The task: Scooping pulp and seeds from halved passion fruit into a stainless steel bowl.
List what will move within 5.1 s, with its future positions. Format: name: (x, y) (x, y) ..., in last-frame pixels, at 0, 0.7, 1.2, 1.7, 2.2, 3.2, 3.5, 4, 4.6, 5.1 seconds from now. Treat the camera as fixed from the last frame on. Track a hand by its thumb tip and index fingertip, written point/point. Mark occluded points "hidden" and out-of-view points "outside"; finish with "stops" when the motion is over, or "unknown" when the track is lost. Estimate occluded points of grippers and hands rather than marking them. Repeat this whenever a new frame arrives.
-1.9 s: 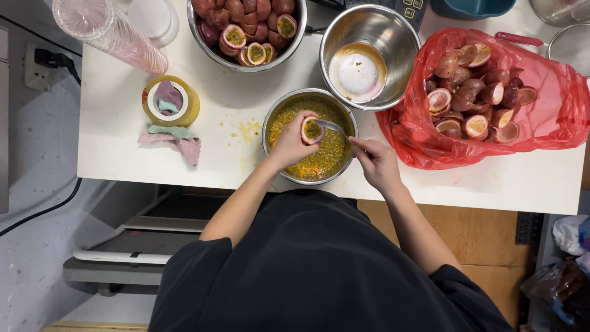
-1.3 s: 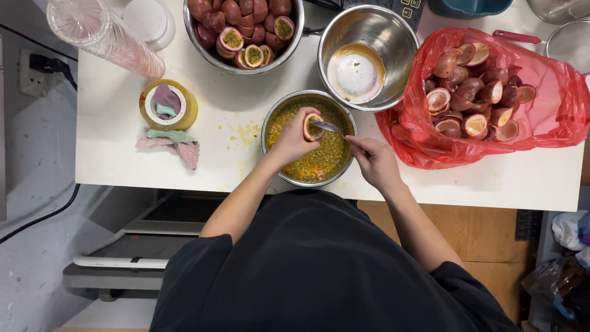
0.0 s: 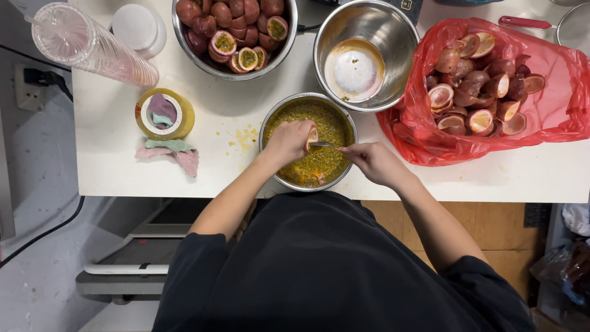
metal spoon: (330, 146) (331, 145) (334, 143) (330, 148) (331, 158) (298, 163) (295, 162) (295, 157) (300, 161) (298, 164)
reddish passion fruit half: (311, 137) (308, 140) (306, 138) (309, 129) (282, 141) (270, 153) stops
left hand: (308, 144)/(312, 128) (305, 145)/(310, 129) (303, 142)/(306, 128) (307, 137)/(311, 120) (288, 155)/(283, 131) (284, 170)/(269, 142) stops
right hand: (347, 157)/(340, 151) (346, 154)/(346, 151) (349, 152)/(347, 147) (345, 155)/(338, 162) (346, 166)/(341, 166) (310, 169)/(309, 169) (307, 169)/(307, 168) (307, 165)/(306, 163) (311, 169)/(309, 167) (310, 172)/(308, 168)

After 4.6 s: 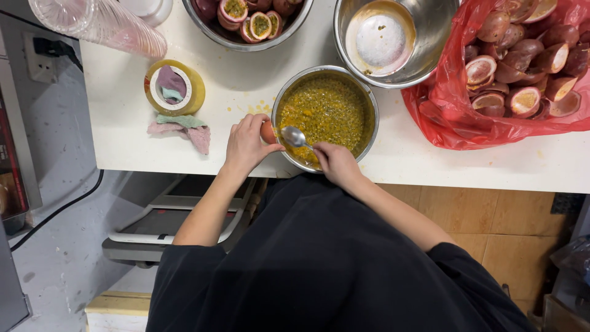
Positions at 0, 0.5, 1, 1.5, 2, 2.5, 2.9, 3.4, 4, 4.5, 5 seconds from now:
metal spoon: (303, 143) (301, 146) (298, 145) (304, 143) (314, 134) (302, 148) (314, 142) (349, 120) (570, 63) (464, 75) (422, 90)
reddish passion fruit half: (268, 132) (267, 133) (267, 133) (266, 133) (273, 136) (265, 134) (273, 132) (322, 144) (511, 93) (548, 89) (548, 89)
dark purple passion fruit half: (233, 10) (233, 10) (233, 10) (233, 10) (233, 10) (233, 10) (233, 10) (233, 10) (233, 10) outside outside
left hand: (283, 151)/(267, 121) (282, 153)/(266, 121) (283, 153)/(266, 121) (281, 153)/(264, 121) (286, 157)/(274, 123) (280, 155)/(265, 122) (285, 156)/(272, 119) (333, 164)/(338, 134) (269, 63)/(245, 30) (232, 8)/outside (236, 5)/outside
right hand: (315, 152)/(314, 149) (314, 155)/(312, 150) (312, 154)/(309, 150) (316, 153)/(314, 147) (325, 145)/(323, 140) (314, 155)/(312, 151) (327, 150)/(325, 145) (331, 162)/(349, 131) (503, 90)/(541, 78) (432, 100)/(450, 88) (401, 109)/(418, 95)

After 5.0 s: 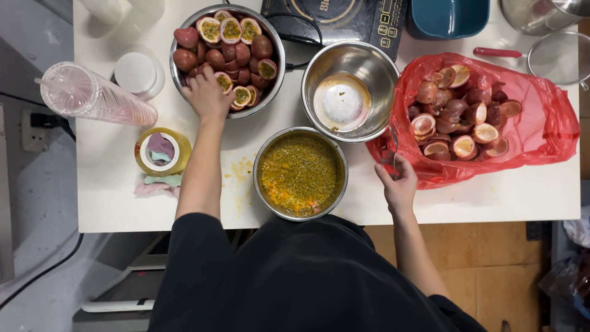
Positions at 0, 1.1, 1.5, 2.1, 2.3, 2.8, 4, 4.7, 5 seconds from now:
metal spoon: (391, 149) (352, 182) (342, 200) (333, 201) (327, 206) (324, 206) (319, 217) (332, 206) (338, 212)
dark purple passion fruit half: (221, 83) (314, 192) (312, 200) (313, 205) (312, 205) (310, 209) (308, 212) (327, 213) (335, 215)
left hand: (232, 94)/(206, 66) (301, 178)/(312, 176) (315, 188)/(309, 189) (302, 182)/(314, 187) (302, 181)/(314, 190) (307, 189)/(312, 197) (304, 194)/(308, 197) (322, 198)/(324, 194) (328, 208)/(328, 199)
right hand: (377, 165)/(388, 153) (352, 207)/(353, 193) (355, 216)/(347, 201) (348, 216)/(338, 202) (343, 218)/(331, 205) (338, 218)/(327, 207) (329, 225)/(323, 218) (343, 216)/(334, 211) (351, 217)/(342, 217)

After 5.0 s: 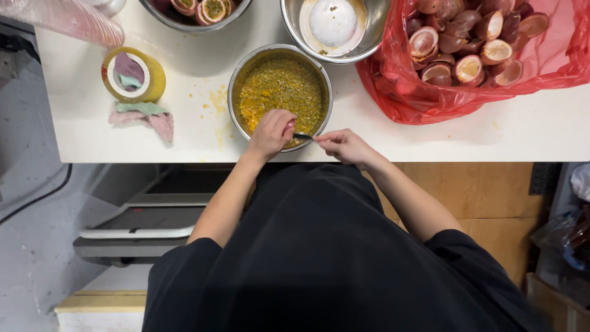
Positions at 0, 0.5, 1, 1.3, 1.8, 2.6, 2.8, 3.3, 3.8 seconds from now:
metal spoon: (309, 137) (312, 122) (300, 129) (376, 76) (397, 23) (380, 9) (377, 7) outside (316, 114)
dark purple passion fruit half: (289, 127) (281, 121) (275, 115) (271, 118) (261, 109) (254, 95) (255, 94) (272, 95) (282, 103)
empty stainless steel bowl: (336, 14) (336, 14) (336, 14) (336, 14) (342, 8) outside hidden hidden hidden
left hand: (293, 128)/(293, 117) (278, 113)/(281, 106) (269, 104)/(277, 102) (264, 105)/(272, 103) (264, 102)/(266, 96) (258, 86)/(259, 82) (259, 85)/(260, 81) (265, 82)/(270, 77) (268, 82)/(287, 91)
right hand: (322, 142)/(314, 142) (326, 133)/(318, 125) (316, 135)/(307, 126) (356, 91)/(363, 102) (368, 36)/(371, 34) outside outside (381, 15)/(372, 17) (331, 129)/(325, 116)

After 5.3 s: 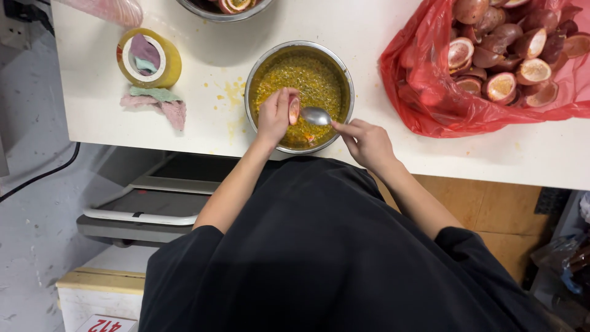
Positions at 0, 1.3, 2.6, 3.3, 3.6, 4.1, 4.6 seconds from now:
metal spoon: (327, 120) (283, 134) (388, 76) outside (510, 60) (429, 80) (340, 89)
dark purple passion fruit half: (293, 109) (256, 115) (376, 98) (513, 27) outside outside hidden
jagged-edged passion fruit half: outside outside outside outside outside outside (290, 81)
left hand: (285, 90)/(296, 93) (257, 109)/(253, 100) (316, 97)/(319, 85) (237, 25)/(230, 16) outside outside (300, 91)/(295, 56)
right hand: (341, 136)/(331, 127) (298, 145)/(288, 137) (358, 112)/(394, 70) (565, 43)/outside (478, 76)/(508, 66) (411, 104)/(430, 85) (352, 109)/(348, 87)

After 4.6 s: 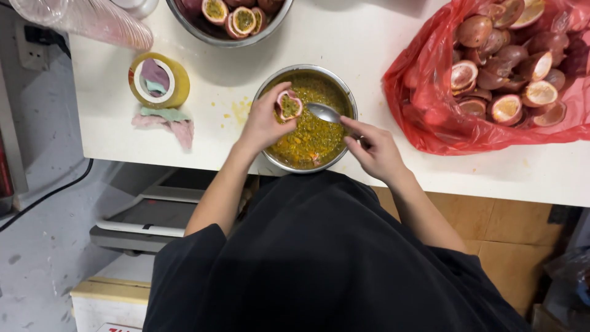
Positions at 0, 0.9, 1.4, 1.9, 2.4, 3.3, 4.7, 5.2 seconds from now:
metal spoon: (336, 119) (319, 128) (318, 136) (311, 142) (310, 140) (311, 146) (312, 145) (307, 150)
jagged-edged passion fruit half: (289, 106) (300, 127) (291, 133) (293, 136) (294, 134) (295, 139) (297, 134) (287, 136)
left hand: (297, 120)/(291, 86) (311, 137)/(304, 106) (294, 137)/(298, 115) (288, 140)/(297, 122) (288, 141)/(299, 123) (293, 147)/(301, 127) (293, 135)/(300, 123) (281, 141)/(289, 124)
right hand: (348, 139)/(344, 118) (332, 146)/(322, 128) (330, 153)/(321, 140) (325, 154)/(315, 142) (326, 153)/(314, 141) (324, 155)/(322, 153) (324, 152)/(320, 153) (319, 158)/(316, 154)

